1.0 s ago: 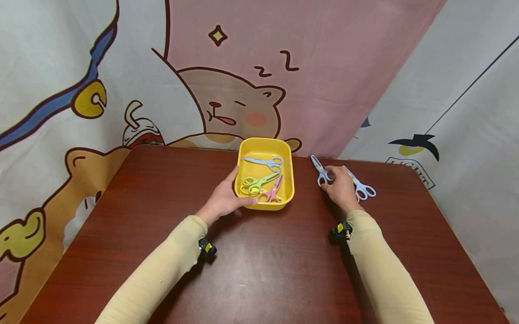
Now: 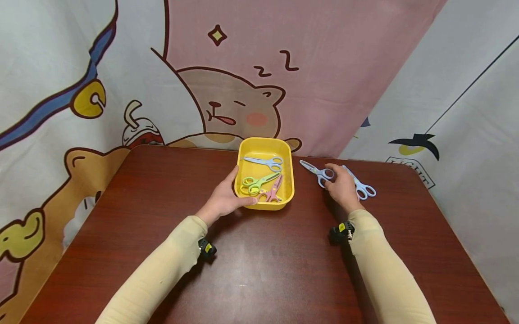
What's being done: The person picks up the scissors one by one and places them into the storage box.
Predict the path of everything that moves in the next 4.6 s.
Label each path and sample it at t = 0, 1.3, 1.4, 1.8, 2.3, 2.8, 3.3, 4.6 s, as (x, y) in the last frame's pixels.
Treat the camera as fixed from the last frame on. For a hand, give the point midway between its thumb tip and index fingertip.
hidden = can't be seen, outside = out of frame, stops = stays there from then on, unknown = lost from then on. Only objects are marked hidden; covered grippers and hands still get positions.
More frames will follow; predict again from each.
light blue scissors: (317, 172) (320, 169) (320, 168) (320, 164) (318, 160) (315, 159) (308, 155) (286, 156)
right hand: (332, 174) (334, 171) (334, 170) (335, 166) (333, 163) (328, 160) (323, 157) (300, 157)

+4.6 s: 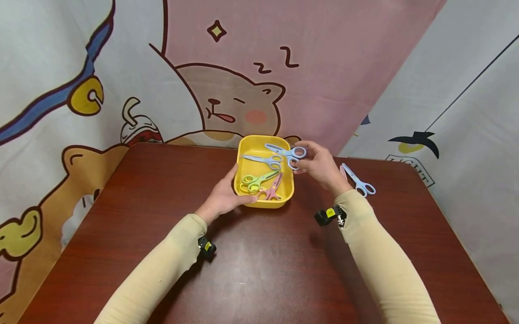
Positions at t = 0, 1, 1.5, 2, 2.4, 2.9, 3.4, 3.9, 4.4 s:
light blue scissors: (286, 154) (276, 153) (275, 153) (273, 155) (270, 159) (268, 162) stops
right hand: (299, 155) (287, 153) (285, 154) (283, 155) (281, 158) (277, 162) (278, 162) (278, 160) (283, 155)

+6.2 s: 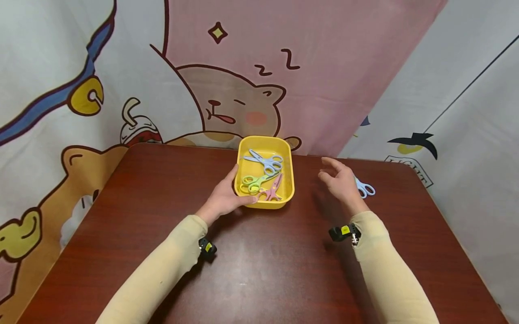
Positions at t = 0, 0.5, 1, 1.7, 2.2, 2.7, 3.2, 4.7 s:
right hand: (328, 166) (339, 172) (347, 177) (353, 182) (353, 187) stops

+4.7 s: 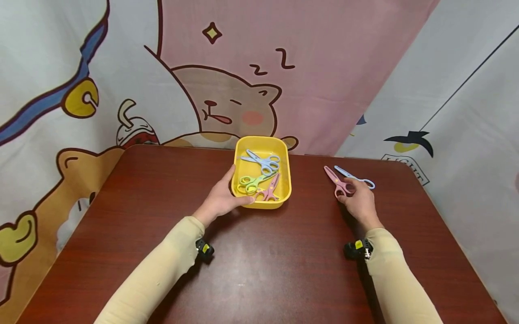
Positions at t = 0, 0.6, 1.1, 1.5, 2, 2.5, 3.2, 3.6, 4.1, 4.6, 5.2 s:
pink scissors: (339, 183) (337, 184) (336, 183) (335, 184) (333, 181) (325, 176) (317, 171) (312, 170) (307, 168) (301, 163) (294, 159)
right hand: (348, 189) (349, 188) (349, 187) (347, 187) (346, 183) (339, 178) (331, 174) (326, 171) (320, 170) (315, 165) (307, 161)

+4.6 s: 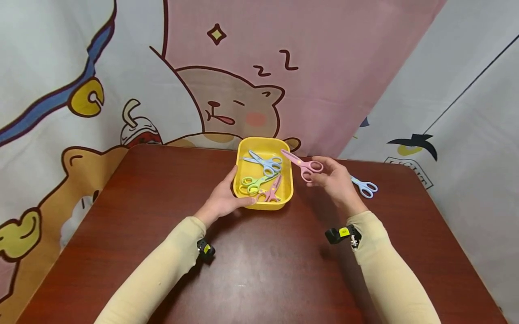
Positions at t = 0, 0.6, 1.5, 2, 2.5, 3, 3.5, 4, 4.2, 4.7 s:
pink scissors: (303, 165) (296, 160) (288, 157) (285, 155) (279, 155) (275, 154) (270, 156) (268, 157) (267, 158) (265, 162)
right hand: (317, 167) (309, 162) (298, 158) (294, 157) (287, 156) (282, 155) (278, 155) (276, 156) (275, 156) (273, 161)

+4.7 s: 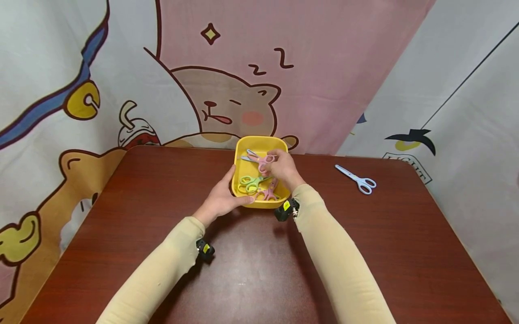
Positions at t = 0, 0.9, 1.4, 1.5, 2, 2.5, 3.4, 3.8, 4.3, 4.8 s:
right hand: (270, 160) (272, 165) (274, 162) (276, 161) (288, 158) (301, 157) (325, 159) (334, 160) (345, 162) (355, 167)

